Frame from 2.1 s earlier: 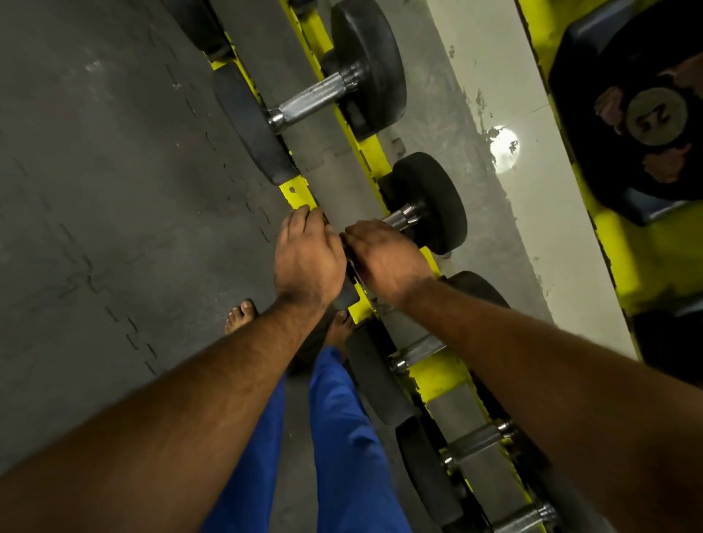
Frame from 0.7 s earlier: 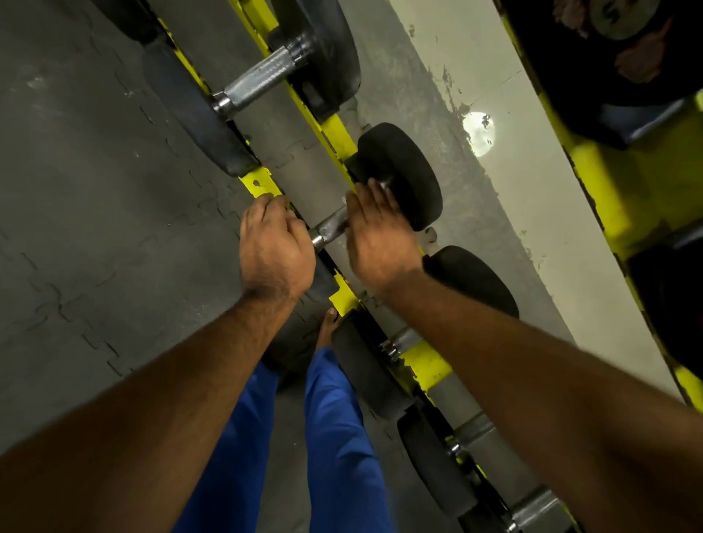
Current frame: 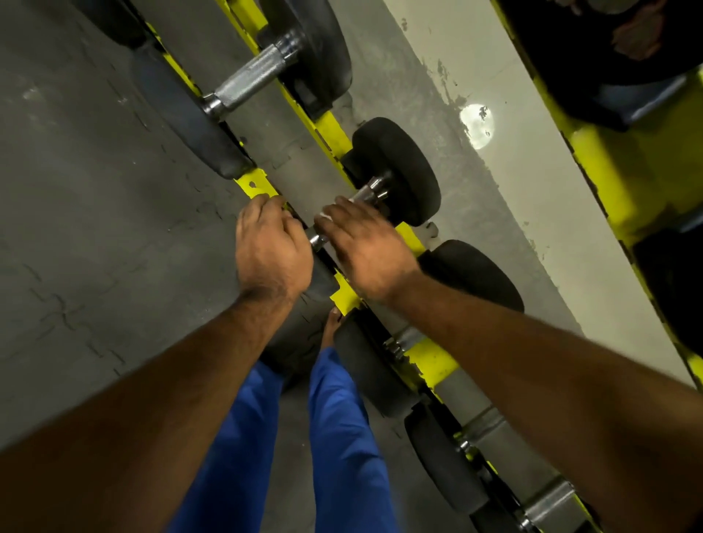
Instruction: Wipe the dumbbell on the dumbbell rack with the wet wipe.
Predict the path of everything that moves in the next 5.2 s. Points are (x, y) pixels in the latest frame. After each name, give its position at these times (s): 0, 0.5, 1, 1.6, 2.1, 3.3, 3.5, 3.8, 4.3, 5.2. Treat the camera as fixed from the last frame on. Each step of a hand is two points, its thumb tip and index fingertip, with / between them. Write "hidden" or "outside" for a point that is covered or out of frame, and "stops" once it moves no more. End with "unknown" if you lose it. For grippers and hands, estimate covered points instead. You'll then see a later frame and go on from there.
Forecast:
white wet wipe: (325, 217) (335, 208) (334, 206) (351, 195) (311, 232) (378, 222) (374, 210) (366, 214) (352, 222) (325, 245)
right hand: (342, 246)/(327, 220) (349, 241)/(340, 204) (351, 235)/(345, 196) (359, 229)/(359, 189) (331, 255)/(310, 231) (380, 230)/(379, 218) (377, 218)/(374, 216) (371, 195)/(379, 193) (353, 207)/(346, 193) (332, 248)/(334, 237)

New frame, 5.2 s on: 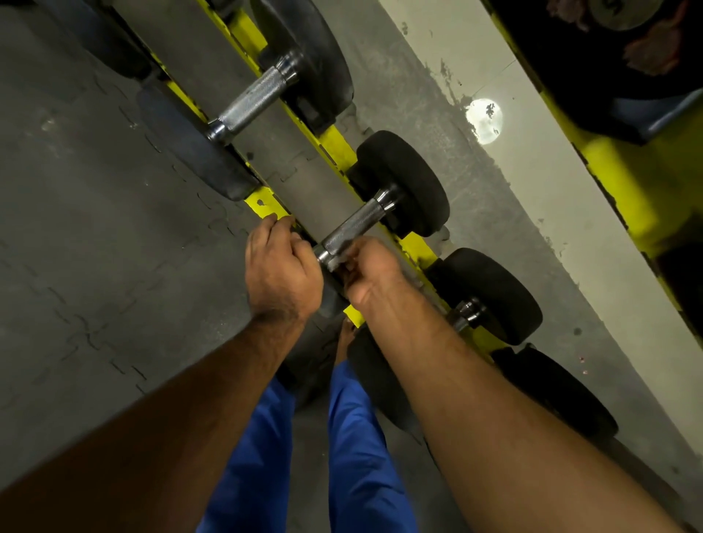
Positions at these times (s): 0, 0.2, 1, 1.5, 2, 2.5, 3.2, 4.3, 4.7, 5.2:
white wet wipe: (335, 262) (341, 257) (360, 240) (362, 207) (351, 211) (363, 203) (334, 231) (339, 224) (339, 265) (367, 279)
left hand: (295, 235)/(290, 219) (294, 234)/(289, 220) (294, 234)/(290, 221) (295, 236)/(291, 222) (295, 237)/(292, 226) (294, 236)/(293, 227) (296, 237)/(293, 228) (296, 237)/(294, 229) (300, 242)/(296, 235) (335, 295)/(330, 270)
right hand: (342, 264)/(344, 253) (325, 260)/(319, 253) (356, 231)/(346, 215) (366, 215)/(365, 201) (357, 193)/(359, 197) (372, 198)/(368, 196) (333, 208)/(337, 220) (338, 228)/(339, 221) (338, 262)/(335, 256) (373, 285)/(371, 269)

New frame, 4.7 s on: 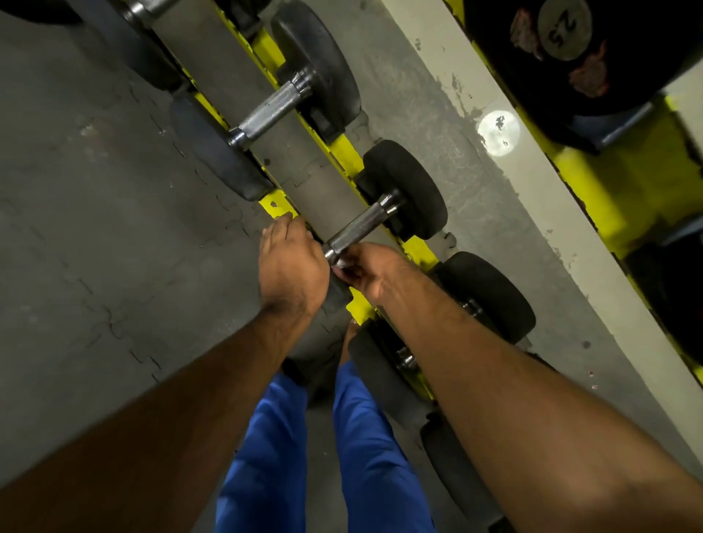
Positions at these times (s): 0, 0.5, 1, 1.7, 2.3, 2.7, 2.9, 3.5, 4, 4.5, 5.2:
white wet wipe: (343, 263) (367, 276) (411, 334) (418, 333) (423, 332) (438, 325) (445, 321) (422, 338) (432, 330) (425, 333) (426, 337)
left hand: (306, 239)/(303, 233) (335, 287)/(332, 265) (381, 359)/(376, 351) (393, 361)/(375, 341) stops
right hand: (342, 261)/(339, 254) (373, 282)/(371, 267) (414, 329)/(410, 331) (422, 371)/(411, 350) (423, 370)/(408, 353) (438, 355)/(420, 333) (439, 362)/(428, 334) (433, 376)/(408, 355) (428, 364)/(413, 349) (431, 367)/(412, 345) (439, 369)/(419, 347)

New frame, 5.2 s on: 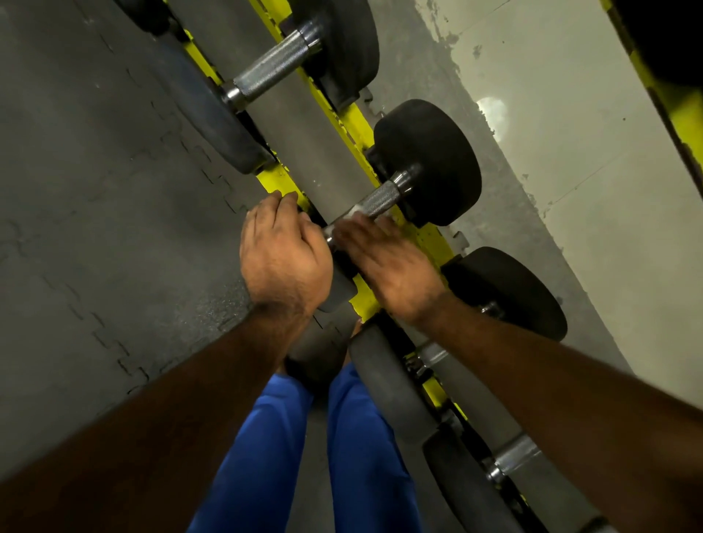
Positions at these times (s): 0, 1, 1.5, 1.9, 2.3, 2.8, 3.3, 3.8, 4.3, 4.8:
white wet wipe: (355, 213) (380, 192) (347, 210) (378, 226) (384, 218) (386, 213) (363, 232) (364, 214) (371, 197) (349, 205)
right hand: (372, 258)/(345, 221) (381, 248)/(366, 198) (348, 241)/(332, 235) (387, 222)/(385, 213) (384, 223)/(385, 208) (375, 200)/(375, 200) (364, 206)/(356, 212) (365, 196)/(360, 201) (370, 176)/(371, 188) (377, 182)/(344, 207)

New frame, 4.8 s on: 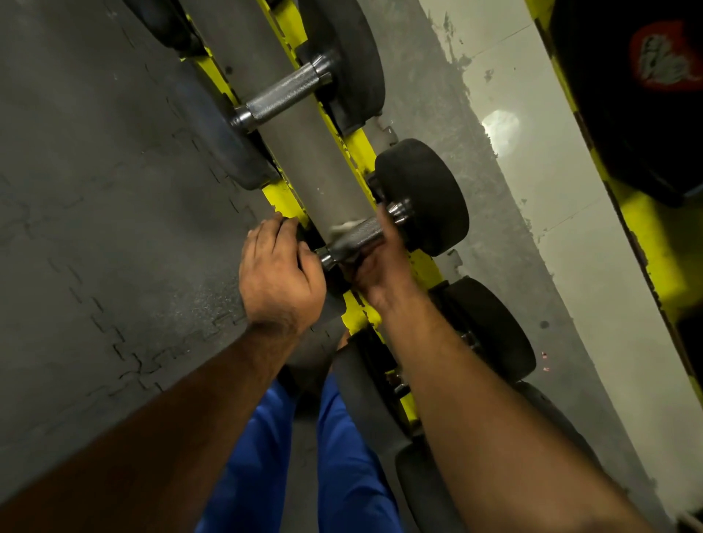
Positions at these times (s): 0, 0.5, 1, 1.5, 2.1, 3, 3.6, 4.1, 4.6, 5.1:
white wet wipe: (345, 229) (353, 227) (352, 234) (342, 270) (392, 321) hidden hidden (415, 367) (417, 363) (418, 359)
left hand: (301, 243)/(290, 224) (304, 244)/(290, 223) (303, 244)/(289, 224) (301, 244)/(290, 228) (340, 350)/(332, 310) (376, 377)/(358, 353) stops
right hand: (373, 210)/(340, 230) (363, 214)/(360, 223) (357, 211)/(343, 231) (339, 264)/(335, 268) (391, 317)/(394, 318) (413, 382)/(405, 379) (413, 393)/(401, 363) (432, 375)/(419, 356) (414, 394)/(421, 348) (421, 401)/(410, 360)

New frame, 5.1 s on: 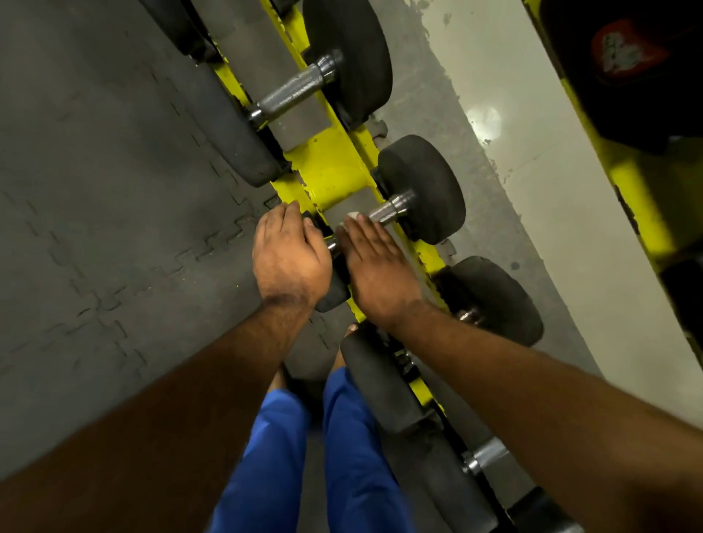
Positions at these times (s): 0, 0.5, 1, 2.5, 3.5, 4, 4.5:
white wet wipe: (354, 217) (355, 219) (363, 212) (355, 229) (382, 228) (356, 245) (348, 251)
right hand: (358, 261)/(346, 220) (372, 260)/(357, 223) (369, 263)/(360, 219) (371, 233)/(357, 216) (385, 222)/(381, 215) (361, 226)/(349, 227) (355, 233)/(342, 236)

